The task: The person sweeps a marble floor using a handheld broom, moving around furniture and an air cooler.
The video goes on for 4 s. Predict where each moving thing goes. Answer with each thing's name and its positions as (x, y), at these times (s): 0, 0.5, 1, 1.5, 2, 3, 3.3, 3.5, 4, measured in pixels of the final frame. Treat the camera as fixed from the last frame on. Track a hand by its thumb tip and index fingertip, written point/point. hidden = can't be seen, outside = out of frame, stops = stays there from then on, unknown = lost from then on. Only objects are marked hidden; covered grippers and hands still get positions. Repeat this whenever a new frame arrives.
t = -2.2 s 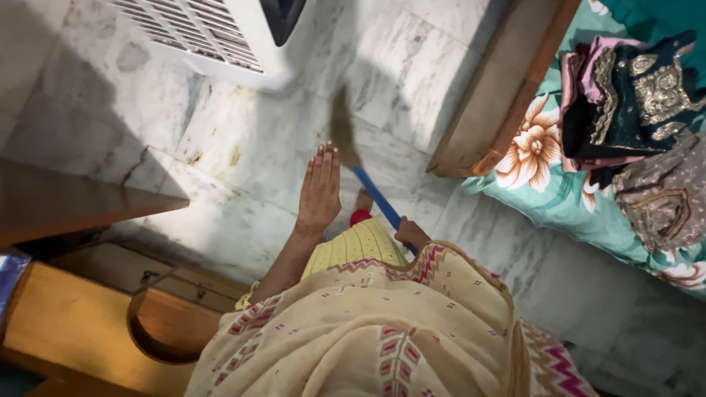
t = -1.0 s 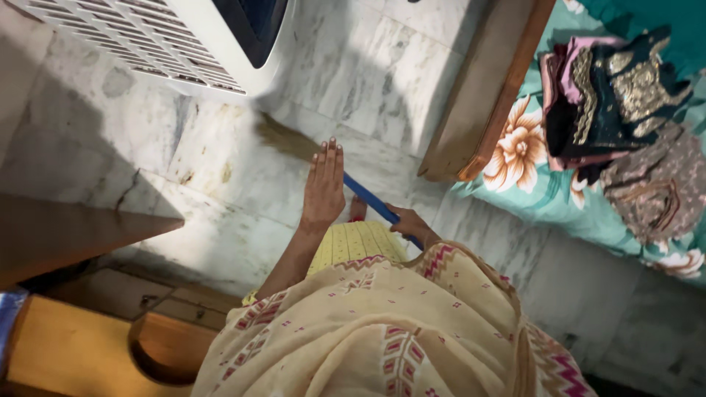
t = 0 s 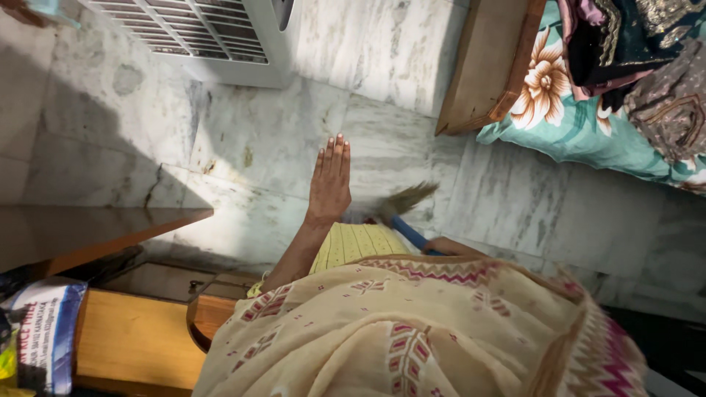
grass broom with blue handle: (399, 224) (301, 183) (432, 179) (376, 148) (454, 128) (457, 86) (411, 89) (407, 65) outside
left hand: (339, 175)/(344, 142) (338, 180)/(334, 149) (351, 187)/(352, 156) (369, 176)/(374, 145) (408, 139)/(410, 102) (445, 75)/(452, 38) (438, 33)/outside (426, 7)/outside outside
right hand: (426, 254)/(426, 253) (367, 240)/(364, 224) (420, 230)/(426, 221) (411, 209)/(412, 186) (441, 159)/(442, 157) (448, 131)/(448, 127) (428, 129)/(425, 110) (448, 112)/(441, 91) (472, 73)/(473, 70)

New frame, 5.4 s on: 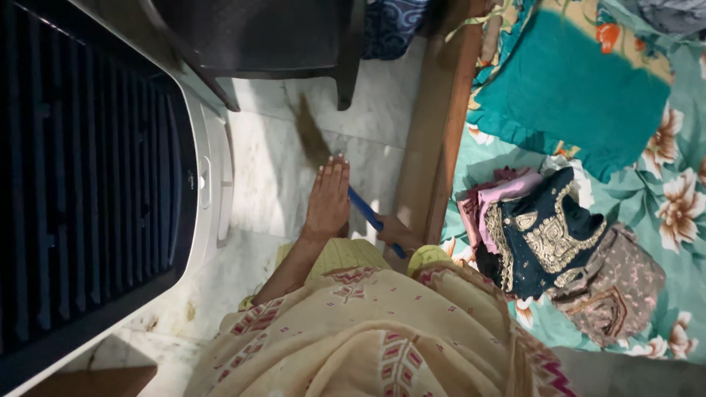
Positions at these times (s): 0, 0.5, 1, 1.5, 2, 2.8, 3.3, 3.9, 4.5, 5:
grass broom with blue handle: (351, 192) (394, 164) (392, 128) (396, 89) (398, 37) outside (417, 18) (392, 10) (387, 22) (416, 37)
left hand: (342, 190)/(343, 161) (356, 169)/(359, 136) (359, 99)/(367, 67) (342, 65)/(349, 31) (335, 44)/(342, 7) outside outside (362, 5)/outside (364, 9)/outside (365, 16)/outside
right hand: (377, 236)/(372, 218) (411, 242)/(412, 221) (381, 172)/(383, 166) (376, 133)/(382, 130) (427, 101)/(425, 91) (455, 17)/(452, 24) (428, 62)/(428, 57) (414, 56)/(413, 53) (424, 65)/(419, 61) (438, 85)/(441, 86)

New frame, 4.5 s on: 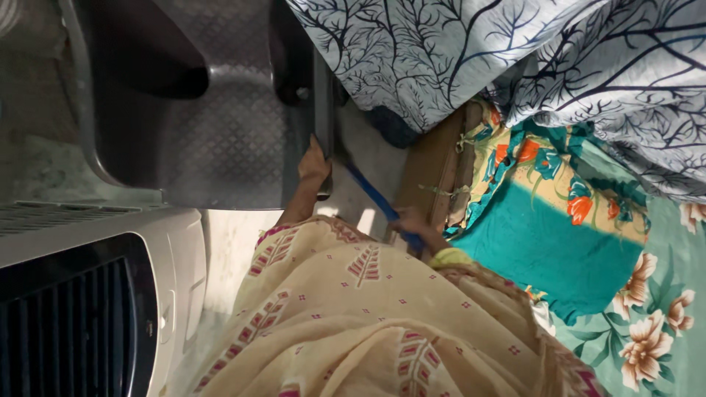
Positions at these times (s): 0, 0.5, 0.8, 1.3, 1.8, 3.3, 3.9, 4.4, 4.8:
grass broom with blue handle: (355, 173) (383, 194) (345, 215) (276, 273) (204, 247) (129, 184) (131, 192) (154, 213) (180, 216)
dark plastic chair: (221, 94) (221, 94) (221, 94) (221, 94) (221, 94) (241, 79) (248, 85) (281, 95) (311, 100)
left hand: (331, 160)/(309, 135) (327, 185)/(324, 160) (334, 222)/(335, 187) (306, 271)/(296, 249) (212, 220)/(206, 222) (119, 153)/(101, 145) (118, 161)/(101, 144) (156, 181)/(153, 169) (184, 182)/(182, 164)
right hand: (388, 224)/(385, 212) (400, 248)/(404, 245) (396, 246)/(383, 233) (281, 257)/(269, 260) (268, 252)/(265, 243) (311, 129)/(345, 109) (328, 109)/(333, 111) (363, 122)/(370, 123) (386, 154)/(400, 149)

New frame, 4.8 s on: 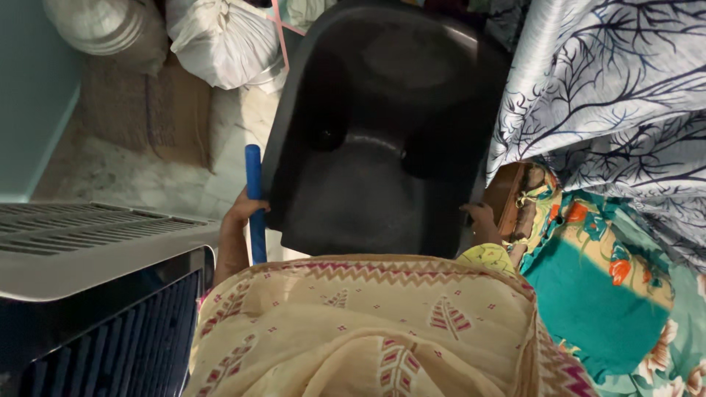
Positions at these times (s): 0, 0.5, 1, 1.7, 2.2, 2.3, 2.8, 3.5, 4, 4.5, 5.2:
grass broom with blue handle: (258, 234) (274, 230) (278, 221) (279, 223) (283, 223) (283, 223) (285, 208) (285, 207) (286, 210) (300, 233) (260, 244)
dark plastic chair: (381, 141) (401, 149) (405, 149) (403, 151) (404, 149) (405, 146) (403, 128) (430, 126) (430, 134) (415, 155) (415, 155)
tree-patterned curtain: (596, 77) (596, 77) (596, 77) (596, 77) (596, 77) (596, 77) (603, 47) outside (409, 2) (258, 164) (258, 164)
left hand: (269, 203)/(266, 185) (291, 206)/(288, 182) (296, 204)/(293, 178) (296, 204)/(292, 181) (299, 203)/(296, 183) (299, 203)/(297, 182) (298, 204)/(296, 180) (300, 205)/(297, 178) (305, 207)/(295, 177) (320, 231)/(326, 209) (305, 295)/(306, 269)
right hand: (456, 200)/(466, 196) (474, 218)/(487, 219) (469, 216)/(486, 217) (467, 216)/(490, 221) (484, 148)/(491, 148) (482, 119)/(493, 113) (498, 25)/(520, 34) outside (246, 58)/(259, 64) (323, 168)/(318, 164) (313, 302)/(307, 278)

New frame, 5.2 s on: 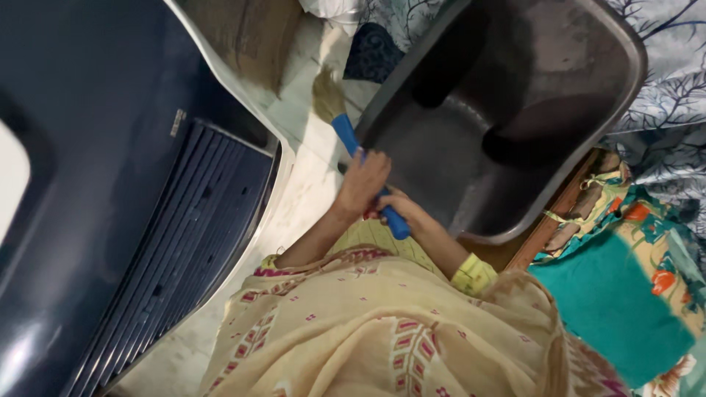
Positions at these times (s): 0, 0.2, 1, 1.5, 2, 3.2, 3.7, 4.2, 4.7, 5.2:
grass broom with blue handle: (347, 136) (348, 136) (345, 122) (330, 93) (327, 88) (332, 122) (332, 120) (315, 184) (317, 211) (334, 222)
left hand: (377, 190)/(386, 165) (348, 162)/(349, 136) (217, 135)/(162, 88) (255, 133)/(221, 82) (273, 109)/(244, 62) (263, 94)/(239, 53) (243, 152)/(231, 115) (217, 203)/(205, 156) (249, 214)/(238, 171) (269, 273)/(261, 234)
right hand: (377, 205)/(372, 187) (365, 215)/(366, 187) (332, 155)/(334, 149) (351, 164)/(354, 143) (340, 135)/(340, 121) (350, 171)/(351, 161) (353, 190)/(356, 172) (369, 231)/(362, 209) (360, 262)/(358, 240) (361, 279)/(363, 261)

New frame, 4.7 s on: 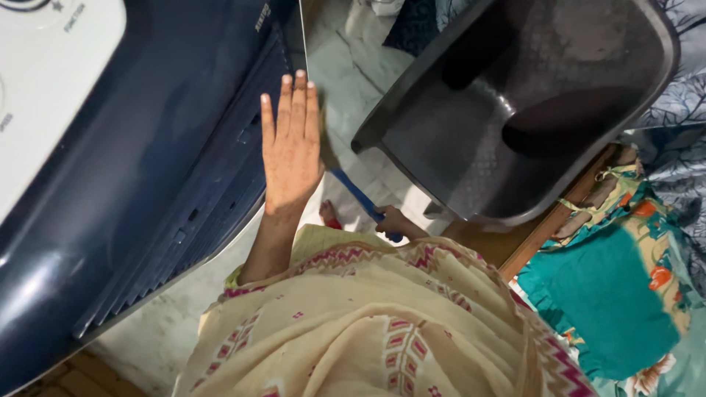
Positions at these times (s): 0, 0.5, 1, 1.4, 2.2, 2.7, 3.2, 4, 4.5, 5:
grass broom with blue handle: (336, 173) (352, 186) (332, 226) (332, 247) (320, 285) (305, 298) (287, 341) (204, 362) (164, 314) (144, 353)
left hand: (306, 132)/(306, 81) (315, 200)/(319, 152) (286, 277)/(280, 242) (256, 313)/(247, 283) (219, 378)/(182, 350) outside/(192, 379) outside outside outside outside
right hand: (375, 227)/(374, 208) (374, 245)/(377, 229) (395, 287)/(387, 257) (356, 306)/(361, 287) (338, 348)/(344, 328) (355, 364)/(353, 333) (321, 395)/(320, 377) outside (235, 395)/(235, 363) (170, 387)/(175, 378)

